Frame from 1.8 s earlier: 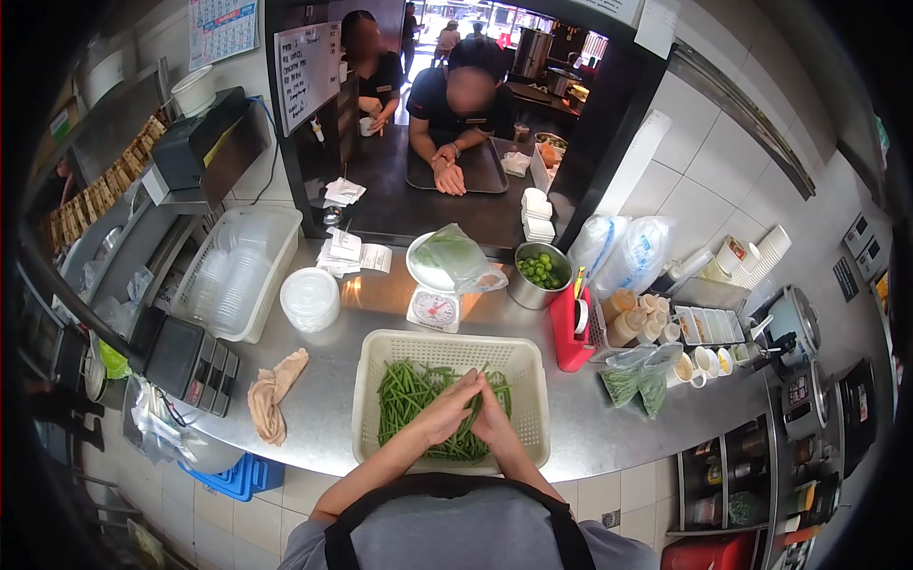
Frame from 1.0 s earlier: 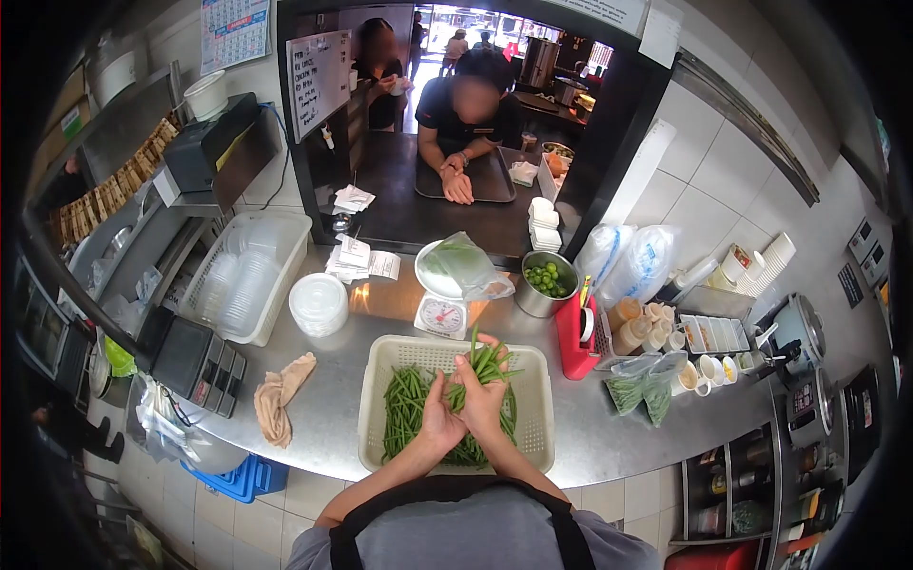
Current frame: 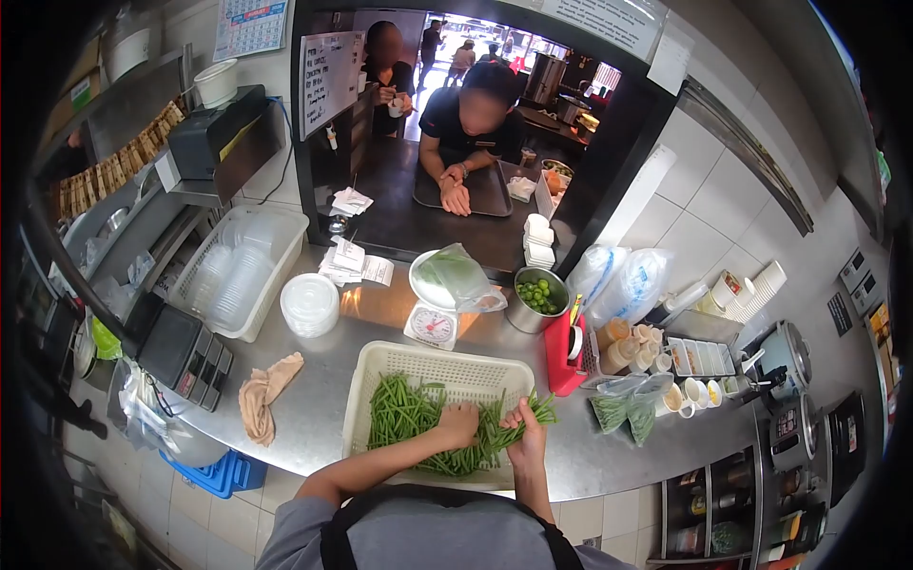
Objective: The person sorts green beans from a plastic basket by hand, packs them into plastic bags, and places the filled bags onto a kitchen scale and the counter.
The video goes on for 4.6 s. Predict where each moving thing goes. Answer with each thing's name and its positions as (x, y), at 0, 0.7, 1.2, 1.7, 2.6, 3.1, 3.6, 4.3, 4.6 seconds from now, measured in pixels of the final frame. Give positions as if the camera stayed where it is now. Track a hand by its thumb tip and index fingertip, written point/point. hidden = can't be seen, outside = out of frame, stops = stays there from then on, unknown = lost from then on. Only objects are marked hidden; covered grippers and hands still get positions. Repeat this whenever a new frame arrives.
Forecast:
bunch of green beans: (524, 420) (500, 412) (485, 405) (512, 393) (489, 406) (485, 388) (489, 387) (542, 411) (542, 420)
left hand: (480, 441)/(471, 412) (445, 408)/(439, 390) (454, 420)/(449, 400) (453, 424)/(446, 400) (460, 429)/(456, 400) (438, 383)/(465, 383) (433, 389)/(458, 386) (478, 454)/(480, 416) (464, 433)/(467, 428)
right hand: (524, 401)/(523, 404) (481, 412)/(482, 402) (468, 407)/(471, 390) (507, 380)/(502, 384) (490, 390)/(484, 391) (489, 367)/(486, 364) (487, 369)/(487, 370) (550, 394)/(550, 393) (542, 405)/(544, 403)

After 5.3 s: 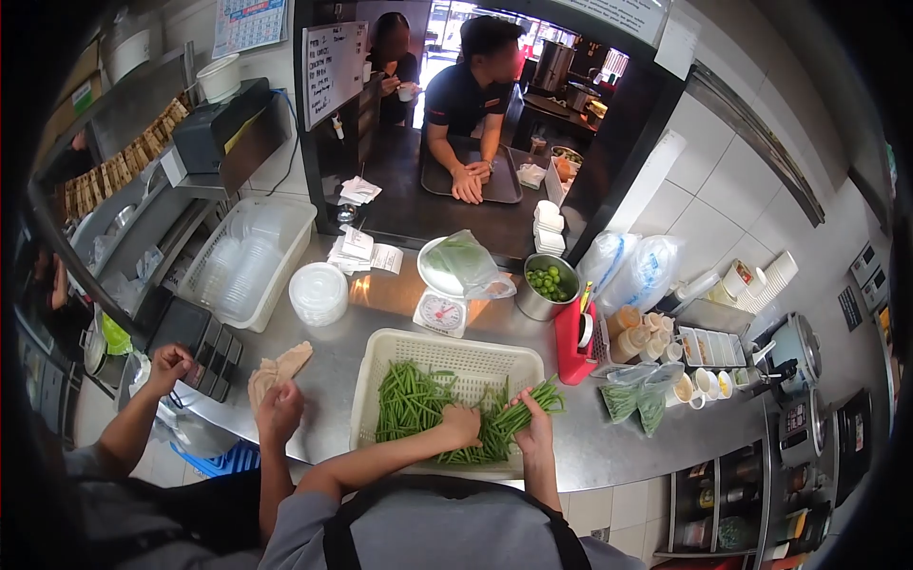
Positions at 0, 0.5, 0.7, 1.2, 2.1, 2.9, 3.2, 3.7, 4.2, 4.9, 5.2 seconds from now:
clear plastic bag of green beans: (468, 265) (468, 265) (468, 265) (468, 265) (468, 265) (468, 265) (468, 265) (495, 261) (557, 399) (555, 392) (561, 392)
bunch of green beans: (528, 408) (523, 409) (526, 409) (553, 404) (540, 392) (548, 400) (585, 406) (601, 402) (635, 361) hidden hidden
left hand: (478, 447)/(469, 414) (471, 416)/(474, 408) (486, 408)/(490, 397) (544, 406)/(545, 393) (493, 393)/(512, 386) (532, 405)/(535, 402) (517, 325)/(516, 301) (519, 258)/(510, 233) (565, 387)/(564, 362) (576, 408)/(587, 366) (574, 398)/(583, 358)
right hand: (525, 393)/(526, 391) (514, 398)/(517, 393) (516, 405)/(516, 398) (555, 395)/(545, 395) (546, 382)/(543, 372) (538, 388)/(539, 381) (578, 398)/(579, 391) (592, 399)/(593, 390) (621, 357)/(624, 345) (536, 388)/(533, 382) (554, 391)/(548, 391)

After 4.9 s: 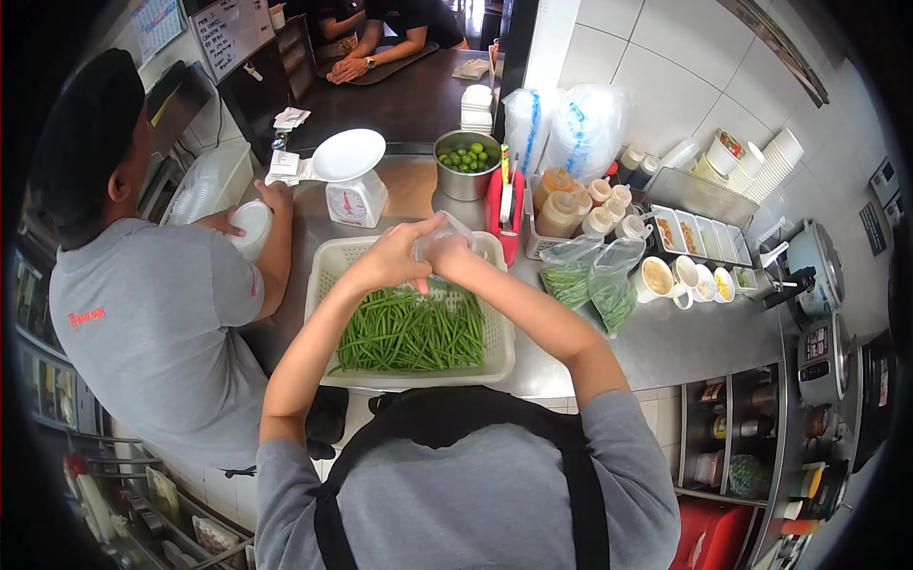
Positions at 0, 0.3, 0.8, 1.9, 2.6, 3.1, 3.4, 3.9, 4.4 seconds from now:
clear plastic bag of green beans: (441, 265) (436, 261) (400, 172) (350, 158) (404, 162) stops
left hand: (420, 269)/(441, 220) (424, 259)/(443, 213) (360, 131)/(379, 99) (337, 177)/(335, 174) (410, 247)/(410, 215) (395, 288)/(399, 271) (400, 297)/(396, 282) (400, 283)/(398, 285) (437, 273)/(445, 257)
right hand: (429, 264)/(431, 259) (431, 262)/(431, 264) (484, 196)/(478, 188) (460, 306)/(459, 303) (457, 298)/(464, 282) (440, 319)/(438, 286) (443, 323)/(445, 295) (440, 279)/(433, 266) (451, 252)/(441, 261)

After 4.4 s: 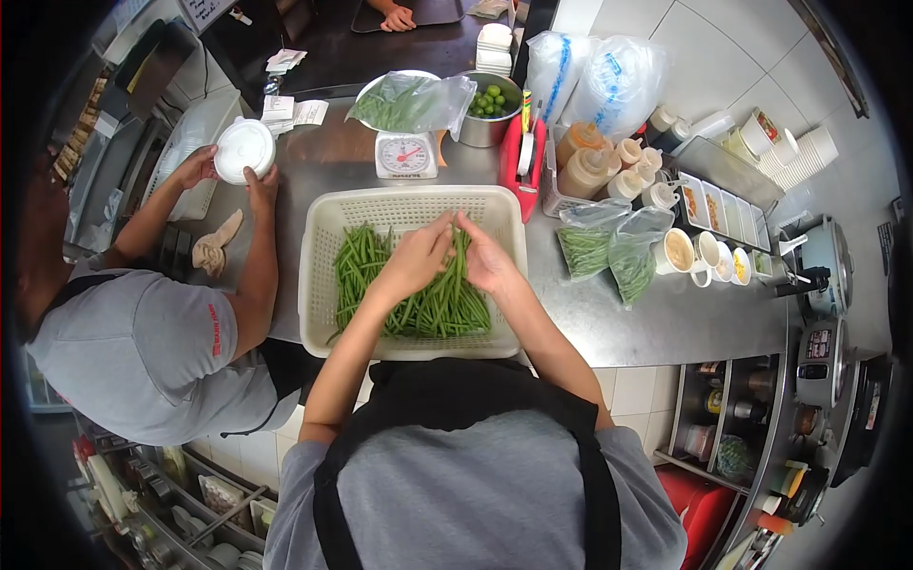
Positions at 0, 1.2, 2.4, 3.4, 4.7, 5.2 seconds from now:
bunch of green beans: (458, 251) (459, 233) (515, 267) (493, 246) (535, 255) (532, 260)
left hand: (447, 236)/(456, 217) (400, 220)/(430, 216) (469, 249)/(465, 241) (483, 250)/(473, 250) (446, 279)/(426, 259) (440, 228)/(440, 219)
right hand: (464, 211)/(451, 220) (477, 182)/(467, 187) (535, 226)/(527, 226) (496, 232)/(482, 229) (552, 210)/(544, 196) (547, 211)/(541, 199)

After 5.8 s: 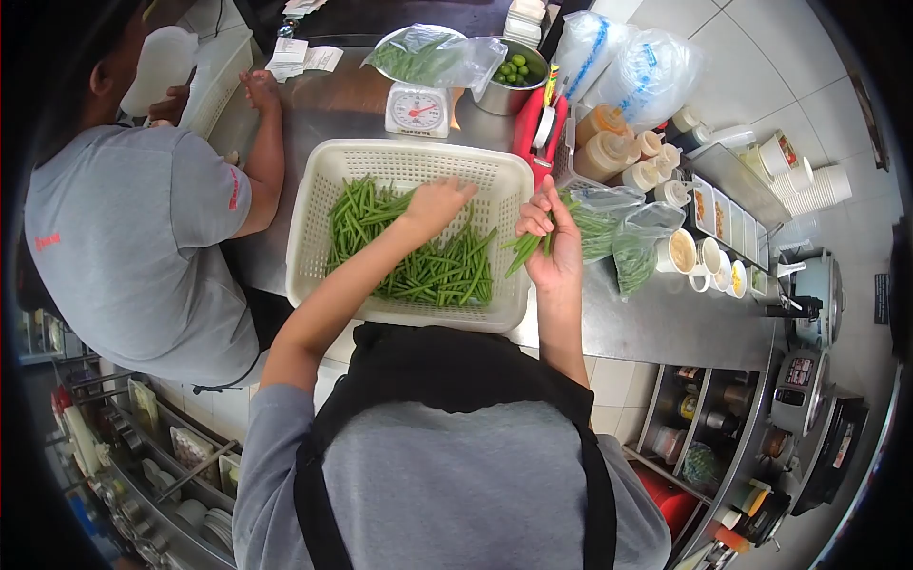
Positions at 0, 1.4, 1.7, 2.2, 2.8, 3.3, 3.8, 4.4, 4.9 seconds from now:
bunch of green beans: (534, 237) (486, 235) (475, 233) (487, 243) (488, 227) (507, 233) (504, 237) (503, 235) (464, 239)
left hand: (453, 201)/(466, 190) (413, 187)/(402, 187) (450, 191)/(444, 188) (396, 224)/(384, 220) (391, 157)/(366, 156) (432, 198)/(411, 180) (401, 266)/(371, 233) (390, 208)/(381, 199) (430, 186)/(421, 189)
right hand: (557, 192)/(551, 178) (505, 199)/(495, 197) (487, 190)/(479, 186) (496, 208)/(491, 203) (504, 183)/(493, 178) (524, 197)/(513, 189) (524, 199)/(513, 193) (517, 203)/(505, 197) (474, 202)/(463, 202)

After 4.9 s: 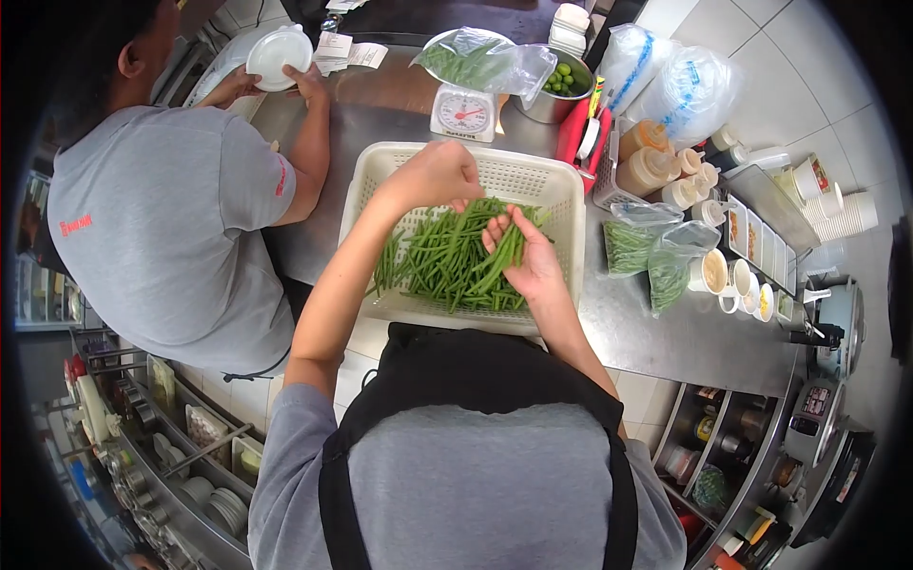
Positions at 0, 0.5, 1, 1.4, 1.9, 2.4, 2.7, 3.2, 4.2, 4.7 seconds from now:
bunch of green beans: (508, 245) (517, 244) (506, 238) (515, 237) (515, 240) (516, 243) (502, 244) (507, 238) (542, 247) (509, 247)
left hand: (479, 191)/(470, 193) (426, 207)/(420, 195) (495, 209)/(486, 205) (404, 230)/(400, 214) (403, 252)/(398, 237) (414, 214)/(408, 204) (464, 210)/(461, 199) (505, 203)/(500, 194) (442, 227)/(438, 220) (469, 217)/(463, 213)

